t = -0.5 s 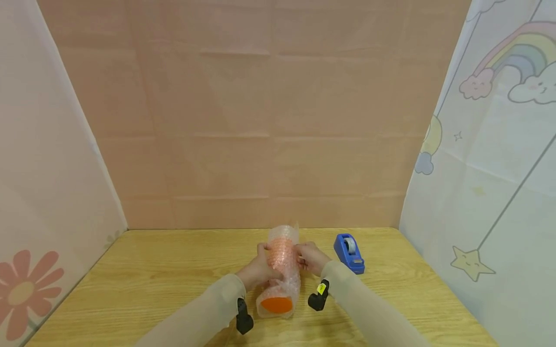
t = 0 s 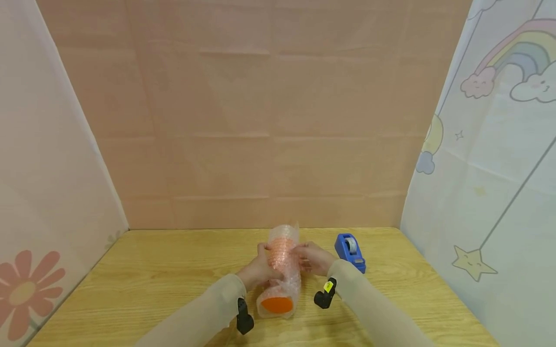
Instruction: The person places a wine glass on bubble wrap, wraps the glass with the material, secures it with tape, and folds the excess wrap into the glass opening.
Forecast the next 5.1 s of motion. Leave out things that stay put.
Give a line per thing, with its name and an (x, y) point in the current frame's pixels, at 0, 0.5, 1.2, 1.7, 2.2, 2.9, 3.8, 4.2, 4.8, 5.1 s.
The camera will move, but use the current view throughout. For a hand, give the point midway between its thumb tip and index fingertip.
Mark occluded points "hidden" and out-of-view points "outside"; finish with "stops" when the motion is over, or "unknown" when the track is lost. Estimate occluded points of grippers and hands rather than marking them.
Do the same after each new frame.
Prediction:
orange wine glass in bubble wrap: (281, 270) (280, 270) (280, 270) (280, 270) (282, 249) (283, 247) (283, 249) stops
right hand: (296, 257) (298, 259) (298, 261) (297, 259) (297, 241) (298, 247) (297, 252) (299, 252) (296, 249) (294, 250)

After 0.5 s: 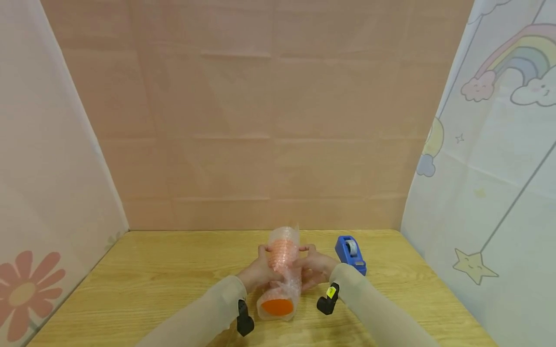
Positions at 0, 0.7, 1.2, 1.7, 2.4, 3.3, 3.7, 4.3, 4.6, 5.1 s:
orange wine glass in bubble wrap: (281, 272) (280, 272) (281, 272) (283, 250) (284, 249) (284, 251) stops
right hand: (298, 261) (298, 263) (297, 261) (298, 243) (299, 249) (298, 253) (299, 254) (297, 250) stops

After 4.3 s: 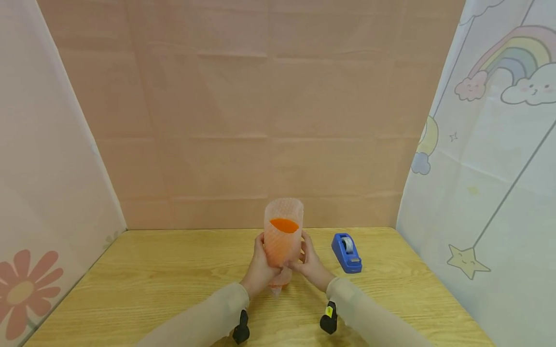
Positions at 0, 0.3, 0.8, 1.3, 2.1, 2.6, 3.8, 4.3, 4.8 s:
right hand: (294, 247) (292, 249) (292, 249) (292, 250) (292, 252) (300, 232) (292, 249) stops

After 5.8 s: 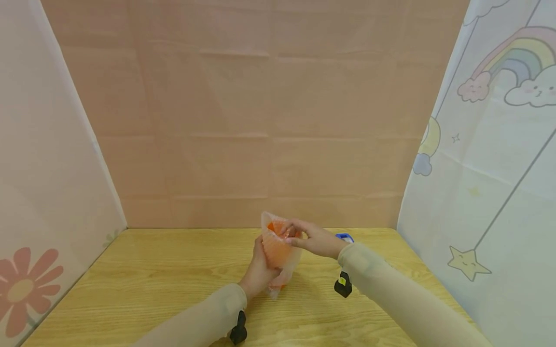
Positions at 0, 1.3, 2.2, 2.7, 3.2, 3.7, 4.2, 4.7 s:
left hand: (278, 254) (279, 254) (268, 235) (282, 224) (286, 241) (281, 248) (281, 254) (277, 253)
right hand: (288, 245) (299, 250) (297, 249) stops

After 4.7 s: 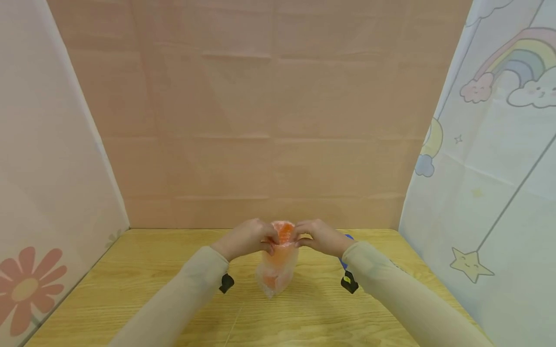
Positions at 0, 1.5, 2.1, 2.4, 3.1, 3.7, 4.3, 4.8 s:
left hand: (279, 253) (279, 234) (282, 225) (274, 245) (278, 243) (286, 229) (280, 232) (279, 229)

